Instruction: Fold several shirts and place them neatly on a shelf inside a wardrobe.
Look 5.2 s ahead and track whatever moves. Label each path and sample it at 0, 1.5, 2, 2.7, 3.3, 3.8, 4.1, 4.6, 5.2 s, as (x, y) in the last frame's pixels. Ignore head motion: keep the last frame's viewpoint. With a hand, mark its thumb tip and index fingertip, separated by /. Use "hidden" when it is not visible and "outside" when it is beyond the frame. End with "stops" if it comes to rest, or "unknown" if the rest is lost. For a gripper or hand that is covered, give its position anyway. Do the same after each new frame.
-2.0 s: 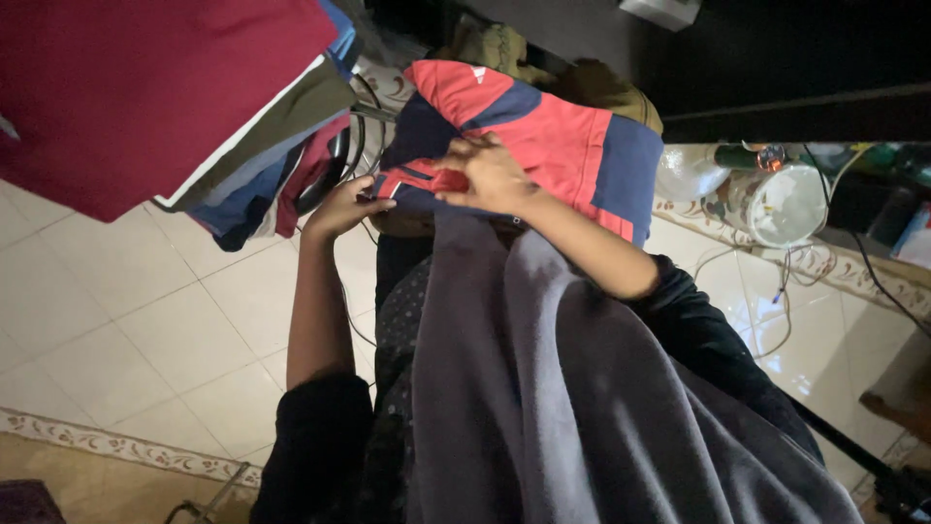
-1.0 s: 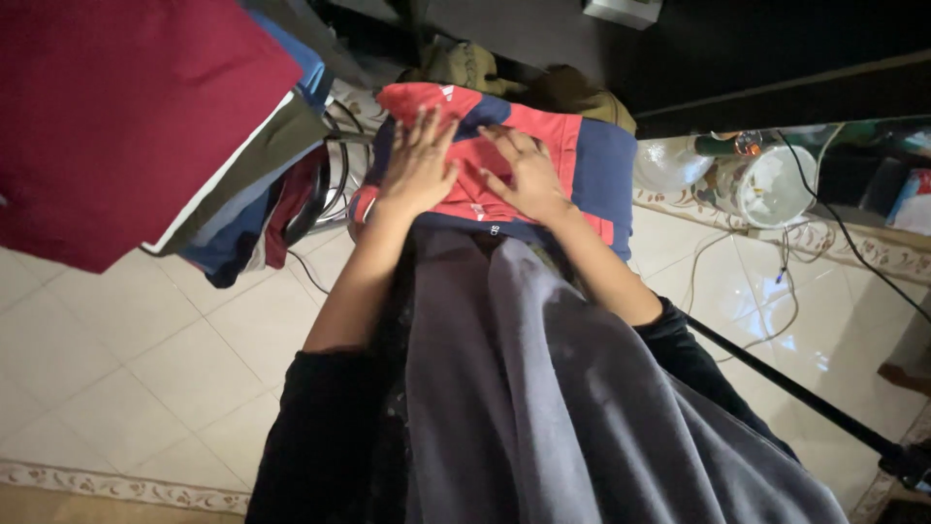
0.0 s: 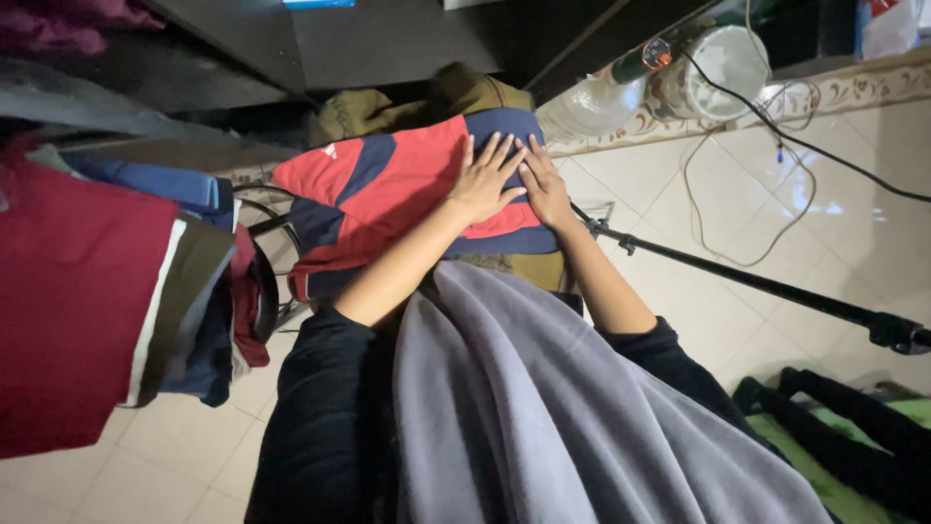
red and navy shirt: (422, 192) (441, 204) (448, 202) (451, 202) (451, 198) (453, 196) (452, 195) (454, 191) (458, 186)
left hand: (522, 191)/(523, 145) (572, 204)/(558, 191) (588, 178)/(580, 168) (560, 169)/(543, 141) (550, 158)/(561, 163) (526, 134)/(541, 147) (534, 168)/(520, 158) (544, 156)/(520, 145) (498, 227)/(484, 210)
right hand: (521, 170)/(522, 144) (571, 200)/(582, 204) (592, 187)/(609, 176) (574, 186)/(604, 172) (574, 184)/(578, 186) (578, 190)/(591, 194) (549, 222)/(559, 216) (559, 215)/(576, 209) (584, 228)/(580, 209)

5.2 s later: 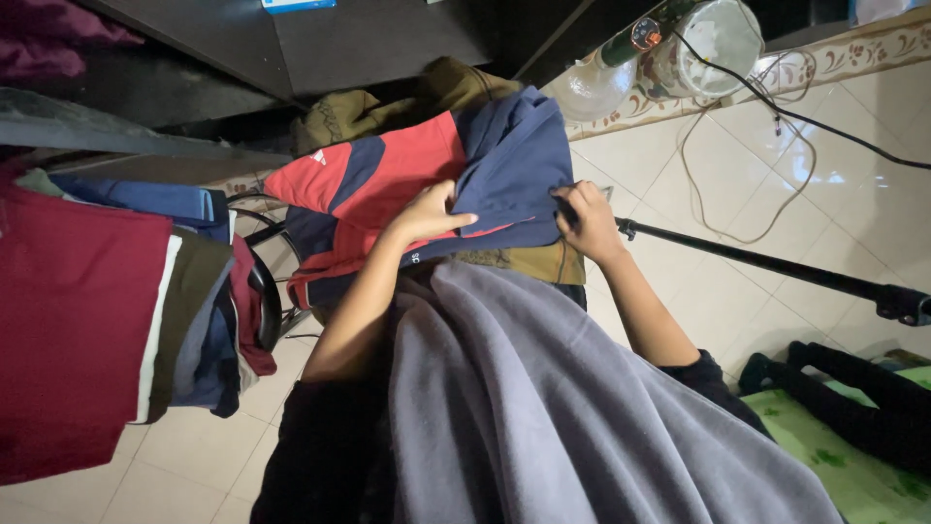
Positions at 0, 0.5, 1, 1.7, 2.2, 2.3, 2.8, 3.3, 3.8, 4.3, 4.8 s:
red and navy shirt: (428, 182) (426, 184) (415, 193) (423, 201) (426, 193) (426, 191) (412, 178) (418, 187) (418, 193) (424, 192) (420, 185)
left hand: (473, 220)/(458, 203) (480, 223)/(466, 212) (479, 146)/(467, 141) (446, 121)/(438, 117) (473, 101)/(448, 88) (482, 114)/(465, 107) (458, 105)/(430, 87) (480, 173)/(468, 164) (512, 178)/(490, 146) (519, 173)/(509, 143) (485, 243)/(481, 242)
right hand: (560, 213)/(554, 195) (565, 226)/(563, 217) (490, 176)/(514, 175) (490, 229)/(504, 224) (540, 117)/(522, 105) (507, 114)/(497, 104) (541, 83)/(550, 62) (575, 187)/(581, 171) (554, 202)/(574, 172) (569, 208)/(585, 177) (575, 217)/(572, 193)

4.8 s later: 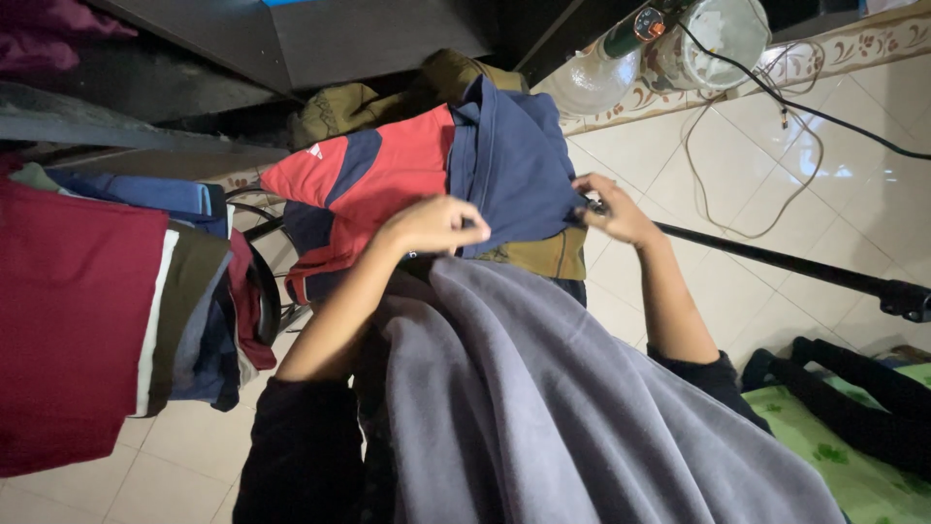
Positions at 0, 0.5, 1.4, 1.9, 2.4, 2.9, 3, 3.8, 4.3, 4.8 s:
left hand: (486, 238)/(482, 237) (504, 88)/(465, 74) (497, 195)/(459, 136) (494, 117)/(485, 106) (498, 133)/(471, 112) (530, 132)/(528, 131) (504, 128)/(497, 137) (529, 241)/(524, 198) (520, 206)/(524, 194) (501, 237)/(525, 223)
right hand: (578, 213)/(575, 188) (526, 105)/(532, 95) (523, 218)/(539, 137) (593, 154)/(593, 142) (597, 161)/(599, 145) (573, 190)/(564, 164) (543, 221)/(520, 193) (562, 221)/(567, 205) (563, 211)/(567, 198) (576, 221)/(576, 210)

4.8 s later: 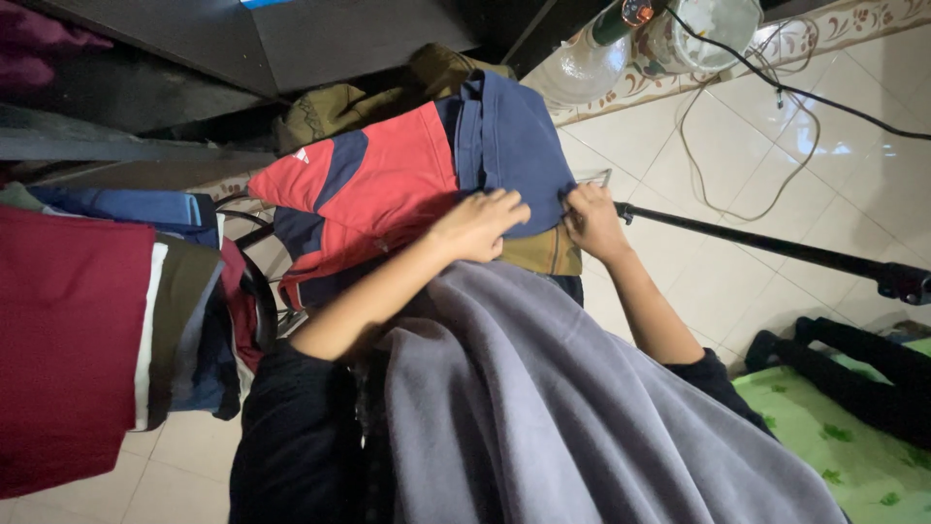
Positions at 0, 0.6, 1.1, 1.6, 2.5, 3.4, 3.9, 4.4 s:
left hand: (495, 234)/(519, 218) (499, 141)/(477, 132) (484, 148)/(474, 144) (489, 83)/(467, 67) (450, 98)/(438, 87) (525, 157)/(494, 99) (513, 199)/(509, 166) (507, 197)/(502, 182)
right hand: (570, 214)/(569, 202) (532, 169)/(548, 160) (492, 178)/(497, 172) (542, 90)/(534, 87) (518, 83)/(527, 91) (527, 90)/(531, 80) (552, 165)/(553, 150) (529, 204)/(536, 191)

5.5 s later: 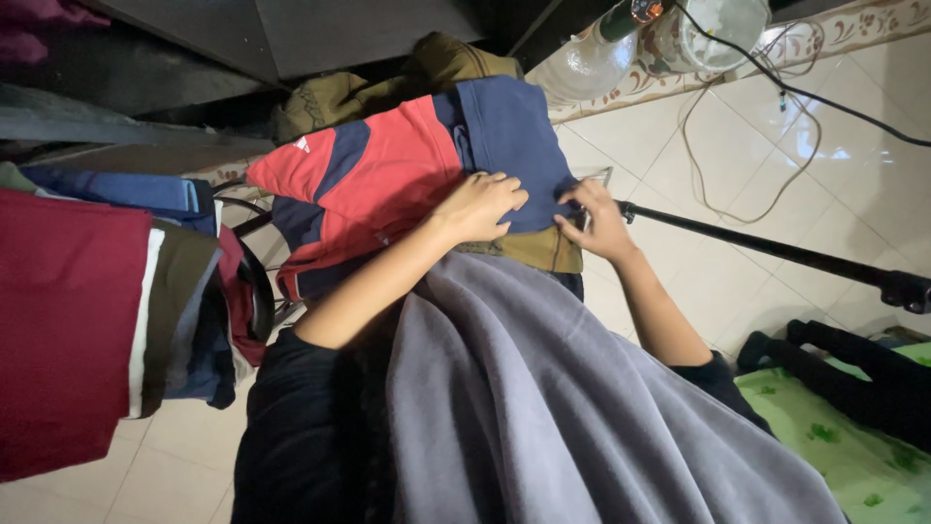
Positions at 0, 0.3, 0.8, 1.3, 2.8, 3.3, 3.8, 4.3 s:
red and navy shirt: (413, 172) (417, 172) (418, 176) (415, 176) (417, 172) (427, 178) (425, 177) (462, 158)
left hand: (505, 224)/(511, 207) (506, 225)/(513, 212) (523, 243)/(516, 229) (518, 162)/(510, 118) (556, 212)/(584, 191) (563, 199)/(585, 182) (594, 216)/(579, 184) (655, 222)/(656, 190)
right hand: (558, 219)/(563, 203) (578, 210)/(582, 203) (586, 219)/(589, 213) (516, 159)/(517, 123) (541, 87)/(543, 75) (547, 68)/(538, 61) (545, 62)/(538, 48) (619, 19)/(620, 0)

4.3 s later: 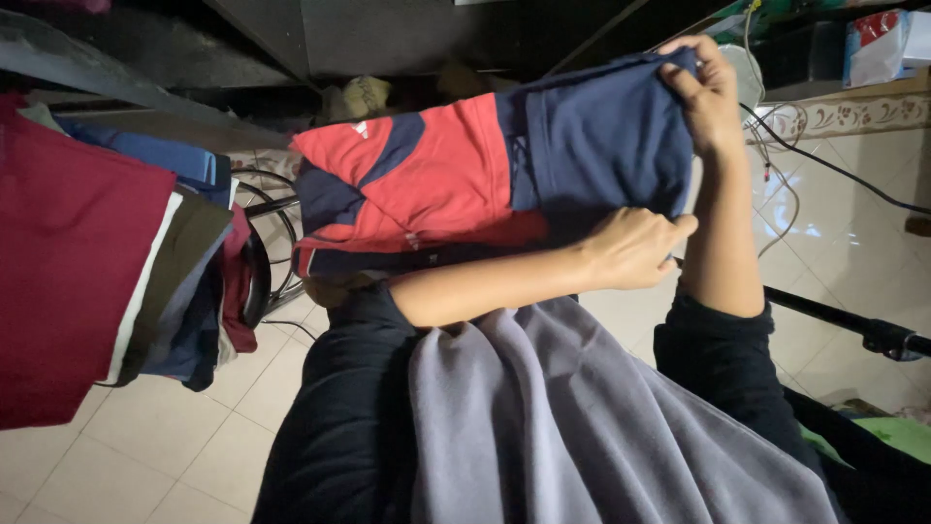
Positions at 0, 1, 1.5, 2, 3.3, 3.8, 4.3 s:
red and navy shirt: (495, 172) (472, 167) (435, 164) (432, 156) (424, 137) (433, 142) (433, 143)
left hand: (672, 260)/(677, 229) (465, 233)/(466, 199) (374, 216)/(355, 165) (356, 179)/(326, 144) (414, 188)/(397, 153) (405, 217)/(406, 201) (401, 223)/(404, 208)
right hand: (663, 68)/(667, 51) (508, 58)/(492, 30) (382, 66)/(388, 53) (421, 77)/(413, 42) (478, 196)/(488, 154) (489, 206)/(485, 181) (507, 204)/(496, 190)

